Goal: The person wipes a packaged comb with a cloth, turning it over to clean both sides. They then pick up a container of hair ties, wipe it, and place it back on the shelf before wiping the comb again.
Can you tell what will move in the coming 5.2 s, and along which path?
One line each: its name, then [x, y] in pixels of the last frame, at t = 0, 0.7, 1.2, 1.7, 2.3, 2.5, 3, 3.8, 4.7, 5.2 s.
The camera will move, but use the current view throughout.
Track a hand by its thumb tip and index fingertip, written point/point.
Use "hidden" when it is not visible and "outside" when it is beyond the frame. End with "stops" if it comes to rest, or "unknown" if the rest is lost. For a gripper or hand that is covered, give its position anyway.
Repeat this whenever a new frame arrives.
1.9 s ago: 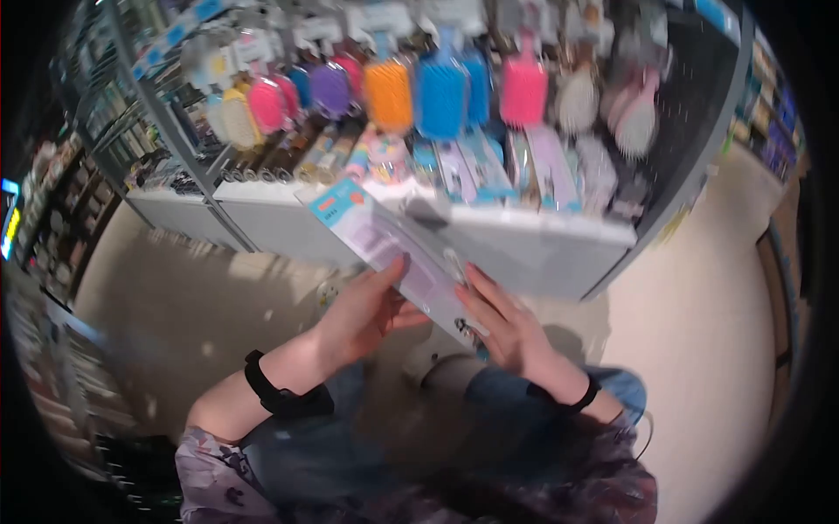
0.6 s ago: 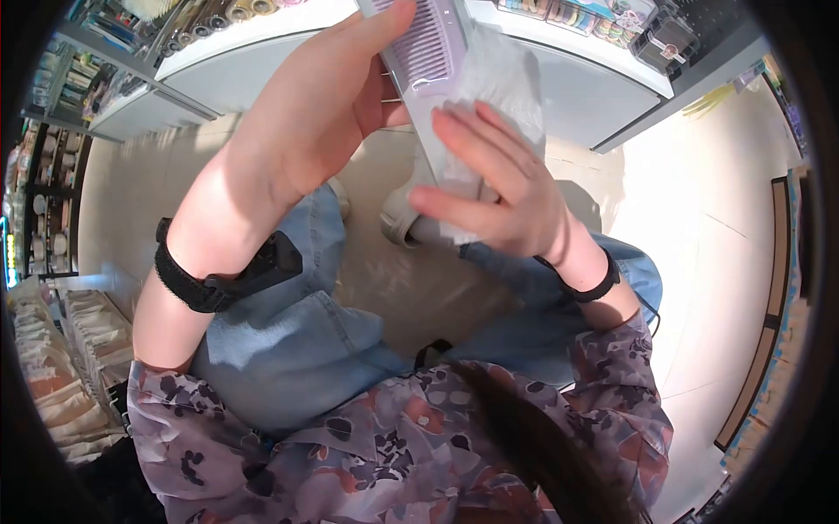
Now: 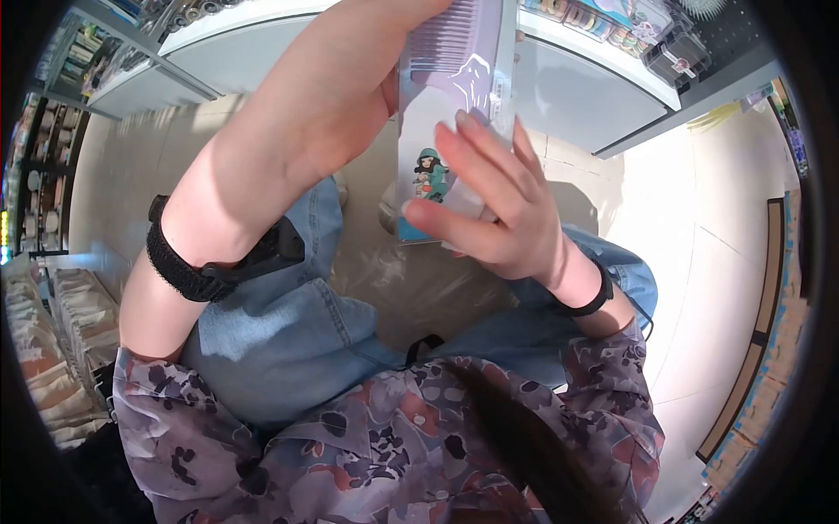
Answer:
packaged lilac comb: [456, 79] [457, 92] [380, 66] [33, 133] hidden [24, 295] [32, 286] [78, 208] [448, 105] [406, 85]
white wiping cloth: [475, 194] [465, 255] [533, 151] hidden hidden hidden hidden [343, 327] [566, 83] [405, 168]
left hand: outside outside/[479, 23] outside unknown
right hand: [446, 206]/[417, 192] [439, 264]/[429, 314] [572, 133]/[541, 102] [489, 180]/[487, 173] [434, 179]/[438, 177] [389, 187]/[392, 183] [365, 194]/[366, 187] [357, 344]/[382, 334] [616, 116]/[572, 71] [435, 181]/[412, 152]

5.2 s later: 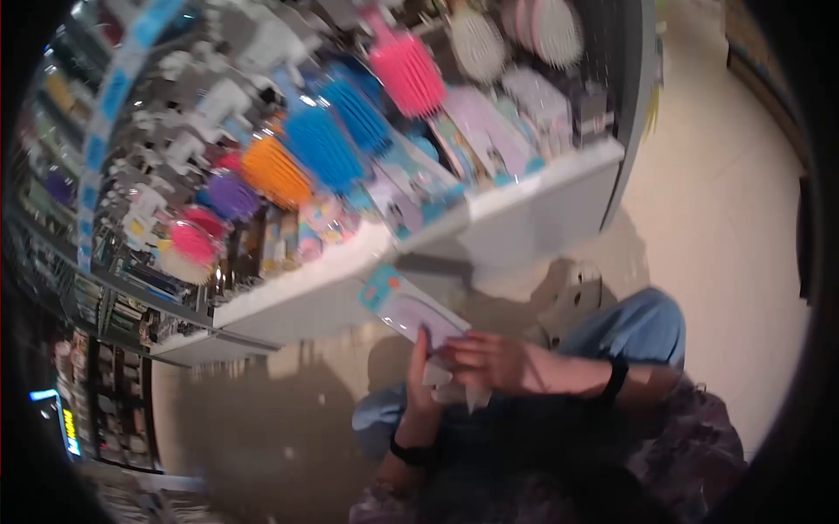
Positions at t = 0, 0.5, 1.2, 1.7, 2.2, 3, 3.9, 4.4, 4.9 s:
packaged lilac comb: [426, 321] [446, 327] [456, 340] [474, 331] [481, 348] [477, 364] [475, 360] [475, 359] [490, 369]
white wiping cloth: [456, 383] [471, 353] [460, 342] [476, 362] [475, 356] [464, 335] [458, 322] [459, 323] [478, 303]
left hand: [414, 336]/[448, 327] [429, 335]/[459, 327] [431, 333]/[457, 321] [481, 349]/[487, 336] [465, 346]/[477, 336] [454, 344]/[473, 331] [441, 338]/[479, 332] [444, 338]/[474, 333] [483, 351]/[494, 354]
right hand: [481, 378]/[455, 371] [486, 376]/[465, 373] [495, 355]/[471, 337] [494, 357]/[481, 350] [493, 354]/[489, 345] [491, 356]/[472, 339] [490, 343]/[473, 335] [490, 352]/[470, 338] [490, 335]/[482, 324]

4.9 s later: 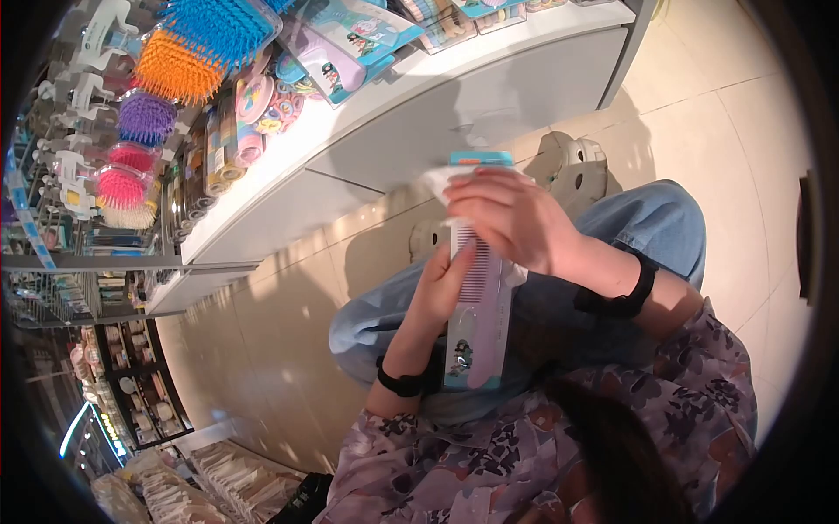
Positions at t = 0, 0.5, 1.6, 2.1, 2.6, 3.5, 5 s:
packaged lilac comb: [478, 271] [483, 268] [483, 264] [480, 267] [474, 272] [463, 274] [447, 248]
white wiping cloth: [456, 183] [458, 172] [465, 167] [466, 166] [464, 173] [448, 214] [462, 228]
left hand: [469, 248]/[482, 250] [478, 251]/[492, 251] [490, 275]/[487, 249] [487, 277]/[487, 249] [471, 264]/[479, 243] [398, 232]/[452, 218] [406, 236]/[439, 231]
right hand: [475, 227]/[463, 212] [483, 204]/[473, 187] [484, 215]/[469, 204] [480, 221]/[465, 207] [483, 234]/[458, 221] [481, 263]/[453, 255] [479, 294]/[445, 291]

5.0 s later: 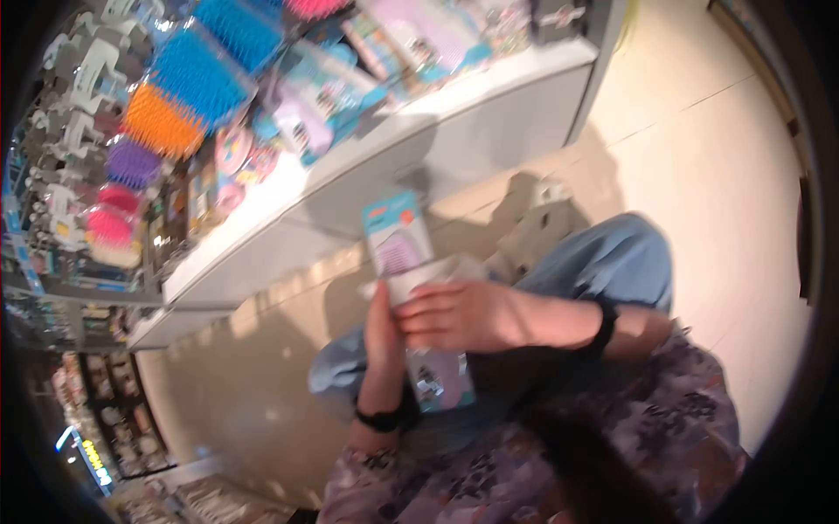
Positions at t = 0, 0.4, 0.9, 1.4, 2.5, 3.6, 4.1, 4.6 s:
packaged lilac comb: [416, 295] [415, 301] [394, 291] [364, 293] [364, 276] [360, 295] [334, 310] [316, 319]
white wiping cloth: [426, 278] [410, 277] [413, 305] [409, 299] [427, 281] [446, 276] [403, 287] [404, 269]
left hand: [376, 285]/[408, 279] [372, 281]/[402, 266] [349, 285]/[383, 265] [337, 294]/[360, 273] [370, 299]/[389, 269] [334, 312]/[369, 261] [322, 311]/[356, 256] [300, 325]/[316, 269]
right hand: [444, 338]/[412, 337] [435, 335]/[403, 324] [432, 361]/[408, 354] [432, 358]/[407, 356] [428, 343]/[396, 336] [428, 333]/[400, 327] [433, 319]/[400, 310] [427, 329]/[406, 321]

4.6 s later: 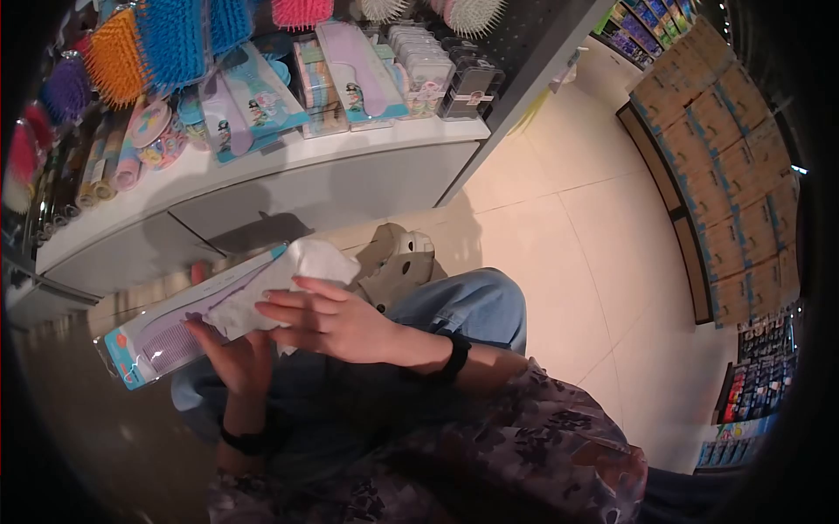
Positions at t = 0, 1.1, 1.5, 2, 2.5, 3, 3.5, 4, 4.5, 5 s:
packaged lilac comb: [194, 318] [182, 320] [224, 314] [242, 306] [235, 306] [249, 307] [243, 306] [259, 298] [283, 307] [286, 322]
white wiping cloth: [286, 282] [277, 278] [339, 345] [261, 288] [300, 331] [298, 306] [276, 357] [276, 370] [276, 332] [276, 275]
left hand: [179, 320]/[200, 267] [163, 319]/[175, 272] [225, 319]/[237, 280] [218, 302]/[239, 263] [183, 305]/[218, 268] [214, 290]/[248, 265] [203, 293]/[242, 267] [223, 287]/[272, 276] [223, 294]/[289, 288] [230, 296]/[282, 284]
right hand: [301, 342]/[283, 331] [316, 321]/[301, 307] [325, 268]/[288, 276] [314, 319]/[293, 295] [306, 385]/[284, 379] [322, 342]/[301, 327] [308, 376]/[295, 368] [318, 389]/[304, 380] [315, 375]/[293, 361] [315, 325]/[294, 312]

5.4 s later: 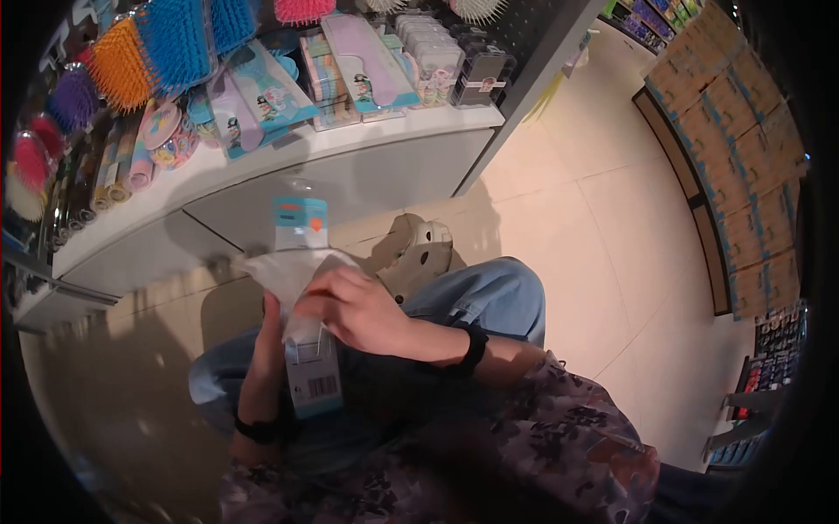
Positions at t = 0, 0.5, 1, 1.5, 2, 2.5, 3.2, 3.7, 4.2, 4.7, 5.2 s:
packaged lilac comb: [308, 314] [328, 317] [331, 321] [342, 319] [292, 302] [262, 314] [205, 316] [253, 198] [240, 96] [240, 88] [240, 88]
white wiping cloth: [295, 275] [314, 254] [330, 254] [351, 258] [296, 331] [288, 356] [369, 372] [436, 292] [354, 195] [368, 194] [361, 179]
left hand: [251, 293]/[312, 286] [276, 298]/[341, 314] [278, 305]/[337, 313] [305, 317]/[358, 337] [239, 288]/[295, 279] [210, 299]/[256, 278] [179, 339]/[192, 279] [189, 315]/[224, 273] [202, 302]/[243, 274] [209, 297]/[256, 276] [221, 290]/[271, 273]
right hand: [332, 318]/[306, 308] [338, 306]/[318, 281] [341, 301]/[326, 278] [370, 270]/[352, 240] [315, 360]/[290, 352] [327, 395]/[295, 398] [311, 337]/[294, 327] [411, 228]/[391, 219] [346, 133]/[332, 128] [370, 131]/[356, 141] [394, 99]/[365, 124]

